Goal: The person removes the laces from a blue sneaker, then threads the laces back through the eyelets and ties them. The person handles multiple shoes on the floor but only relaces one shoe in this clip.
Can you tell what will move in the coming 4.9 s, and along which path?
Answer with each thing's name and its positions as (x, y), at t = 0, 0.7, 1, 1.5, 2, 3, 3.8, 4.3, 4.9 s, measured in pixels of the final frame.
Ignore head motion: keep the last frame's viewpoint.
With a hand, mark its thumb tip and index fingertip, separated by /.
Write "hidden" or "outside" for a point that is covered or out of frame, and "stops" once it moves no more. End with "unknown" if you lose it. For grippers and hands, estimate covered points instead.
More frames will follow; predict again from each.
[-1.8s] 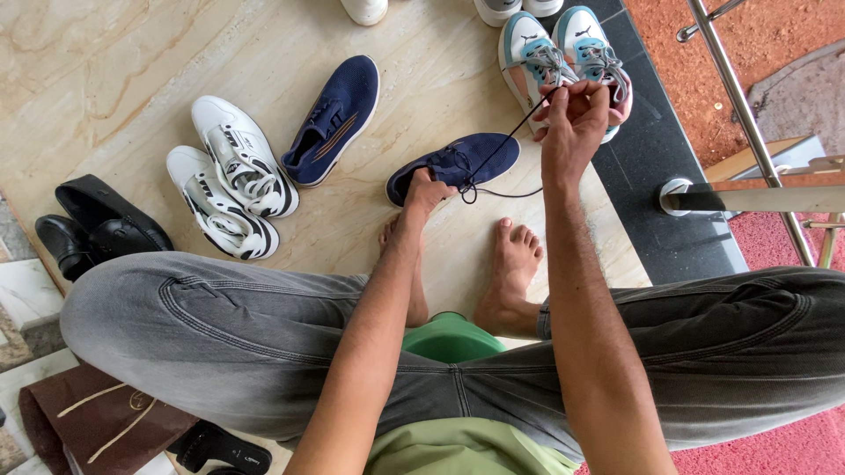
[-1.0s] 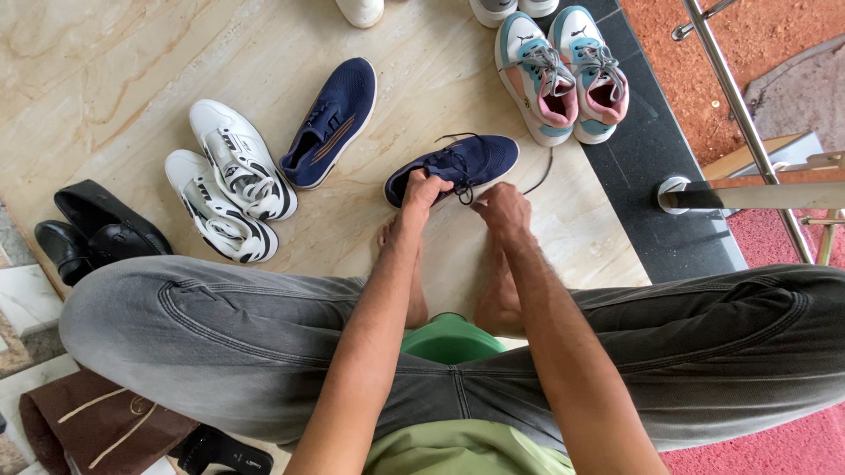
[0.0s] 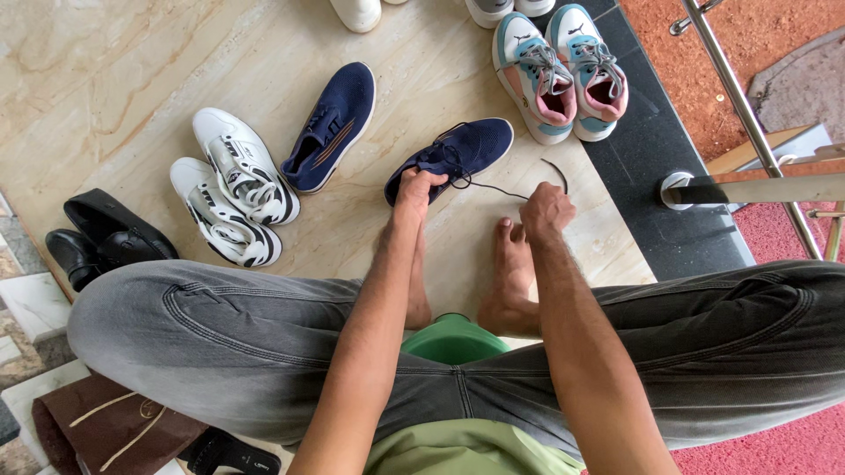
navy blue sneaker: (452, 158) (449, 161) (445, 162) (448, 166) (449, 172) (449, 171) (457, 191) stops
dark shoelace: (486, 186) (464, 184) (464, 184) (464, 187) (465, 172) (464, 165) (460, 180) (459, 174) (467, 170)
left hand: (444, 178)/(444, 166) (446, 181)/(442, 168) (445, 182)/(441, 171) (452, 186)/(445, 173) (453, 192)/(445, 174) (449, 195)/(446, 178) (457, 220)/(445, 187) (457, 209)/(445, 188) (454, 219)/(446, 185)
right hand: (532, 207)/(538, 203) (472, 184)/(479, 174) (466, 175)/(475, 165) (455, 169)/(463, 164) (464, 155)/(469, 150) (468, 135)/(477, 139) (445, 155)/(457, 154) (451, 168)/(455, 153) (468, 156)/(471, 160)

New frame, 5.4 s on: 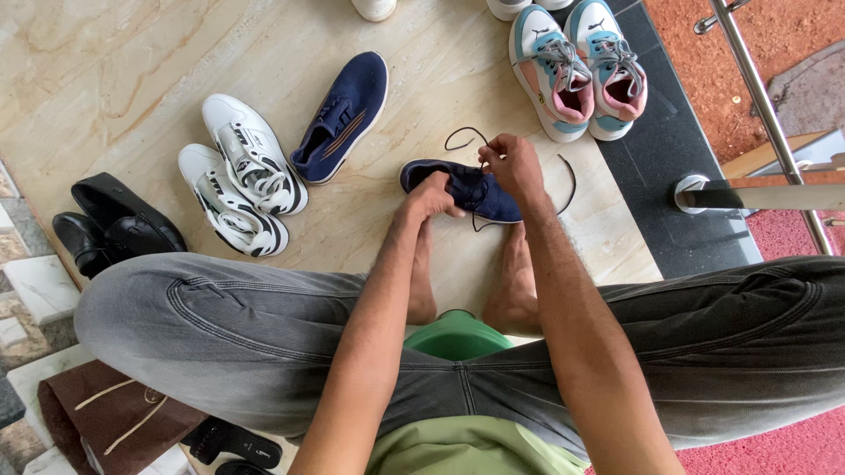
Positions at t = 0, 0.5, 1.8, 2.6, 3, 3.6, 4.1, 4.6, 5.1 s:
navy blue sneaker: (467, 190) (470, 189) (454, 177) (454, 184) (457, 195) (457, 195) (457, 195) (449, 186) (447, 185)
dark shoelace: (481, 164) (480, 165) (458, 186) (460, 180) (459, 168) (459, 167) (462, 162) (449, 171) (448, 170)
left hand: (460, 214)/(458, 187) (468, 193)/(458, 183) (441, 166)/(432, 179) (445, 172)/(436, 185) (454, 188)/(451, 192) (453, 171)/(440, 165) (464, 167)/(460, 162) (456, 157)/(449, 151) (455, 154)/(450, 148)
right hand: (481, 149)/(486, 154) (481, 146)/(484, 154) (525, 169)/(521, 167) (472, 156)/(471, 148) (457, 166)/(460, 159) (459, 157)/(465, 157) (466, 163)/(473, 162) (453, 211)/(464, 206) (450, 232)/(456, 225)

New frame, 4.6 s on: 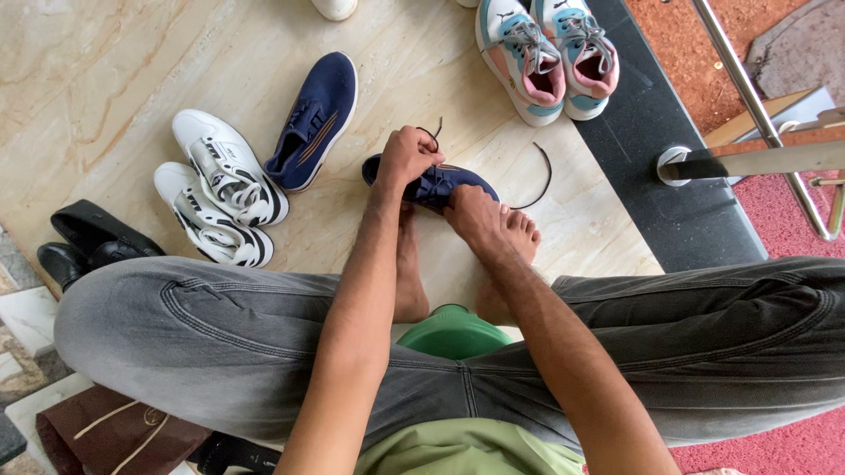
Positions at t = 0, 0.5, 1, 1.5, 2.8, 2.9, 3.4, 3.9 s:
navy blue sneaker: (437, 186) (436, 185) (440, 188) (433, 183) (428, 163) (426, 160) (424, 160) (423, 169)
left hand: (442, 156)/(435, 150) (441, 153)/(436, 147) (416, 163)/(409, 181) (424, 171)/(422, 175) (415, 168)/(414, 155) (414, 167)/(413, 153) (411, 169)/(405, 149) (416, 173)/(417, 160)
right hand: (444, 211)/(455, 205) (442, 233)/(448, 225) (474, 183)/(485, 162) (479, 191)/(484, 174) (455, 213)/(459, 192) (450, 212)/(451, 205) (471, 169)/(474, 179) (444, 162)/(450, 163)

